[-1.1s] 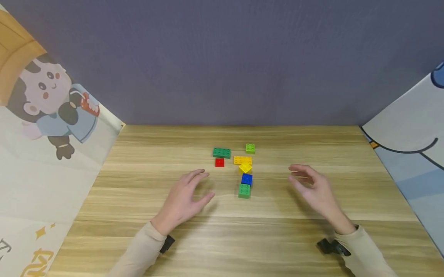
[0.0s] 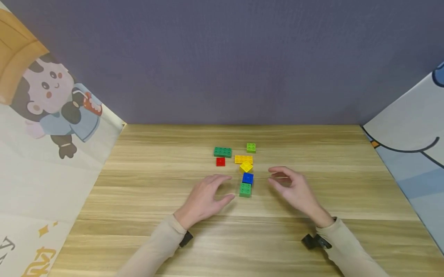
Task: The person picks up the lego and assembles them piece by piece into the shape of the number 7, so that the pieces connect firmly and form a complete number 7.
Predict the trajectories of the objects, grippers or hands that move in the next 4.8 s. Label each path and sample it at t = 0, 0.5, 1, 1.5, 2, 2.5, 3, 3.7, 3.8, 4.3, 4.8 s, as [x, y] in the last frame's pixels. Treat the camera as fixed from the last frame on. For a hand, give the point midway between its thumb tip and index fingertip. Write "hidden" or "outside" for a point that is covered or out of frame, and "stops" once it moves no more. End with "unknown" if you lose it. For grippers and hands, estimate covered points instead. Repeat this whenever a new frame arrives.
green square brick: [246, 190] [246, 190] [246, 190] [246, 190] [246, 189] [245, 189] [245, 188] [238, 186] [237, 185] [230, 182] [231, 178]
left hand: [235, 188] [239, 189] [242, 188] [243, 188] [246, 189] [246, 190] [246, 190] [238, 187] [237, 187] [230, 183] [231, 179]
right hand: [272, 177] [268, 178] [264, 178] [258, 179] [254, 180] stops

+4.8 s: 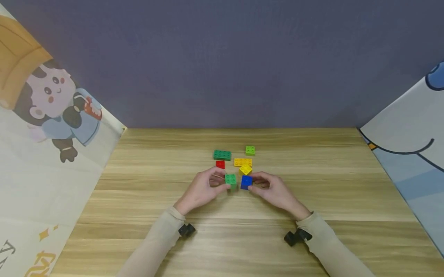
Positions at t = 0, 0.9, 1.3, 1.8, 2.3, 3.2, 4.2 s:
green square brick: [231, 180] [236, 179] [238, 178] [241, 178] [244, 178] stops
left hand: [231, 182] [235, 179] [238, 178] [241, 178] [244, 178] [246, 179] [249, 179]

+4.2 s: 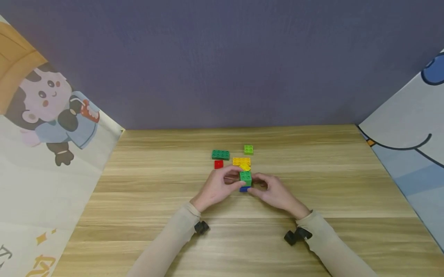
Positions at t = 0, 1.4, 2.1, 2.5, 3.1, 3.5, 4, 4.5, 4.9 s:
left hand: [247, 178] [244, 186] stops
right hand: [248, 185] [246, 190] [247, 191] [252, 185] [253, 176] [250, 174] stops

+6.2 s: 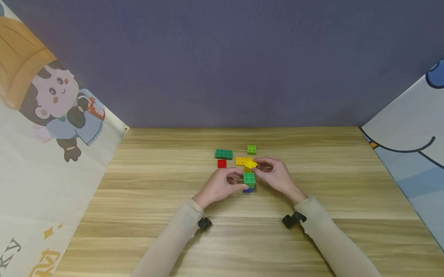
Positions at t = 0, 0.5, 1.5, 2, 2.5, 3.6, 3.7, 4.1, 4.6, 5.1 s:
yellow square brick: [250, 165] [251, 165] [253, 163] [253, 162] [253, 166] [250, 172] stops
right hand: [255, 166] [256, 164] [258, 160] [259, 160] [259, 163] [253, 172] [253, 172] [253, 174] stops

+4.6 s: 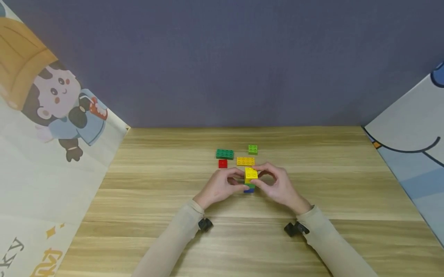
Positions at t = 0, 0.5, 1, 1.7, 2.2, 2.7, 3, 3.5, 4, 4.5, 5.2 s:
left hand: [250, 183] [250, 183] [251, 183] [251, 184] [251, 184] [251, 184] [248, 185] [241, 164] [244, 160] stops

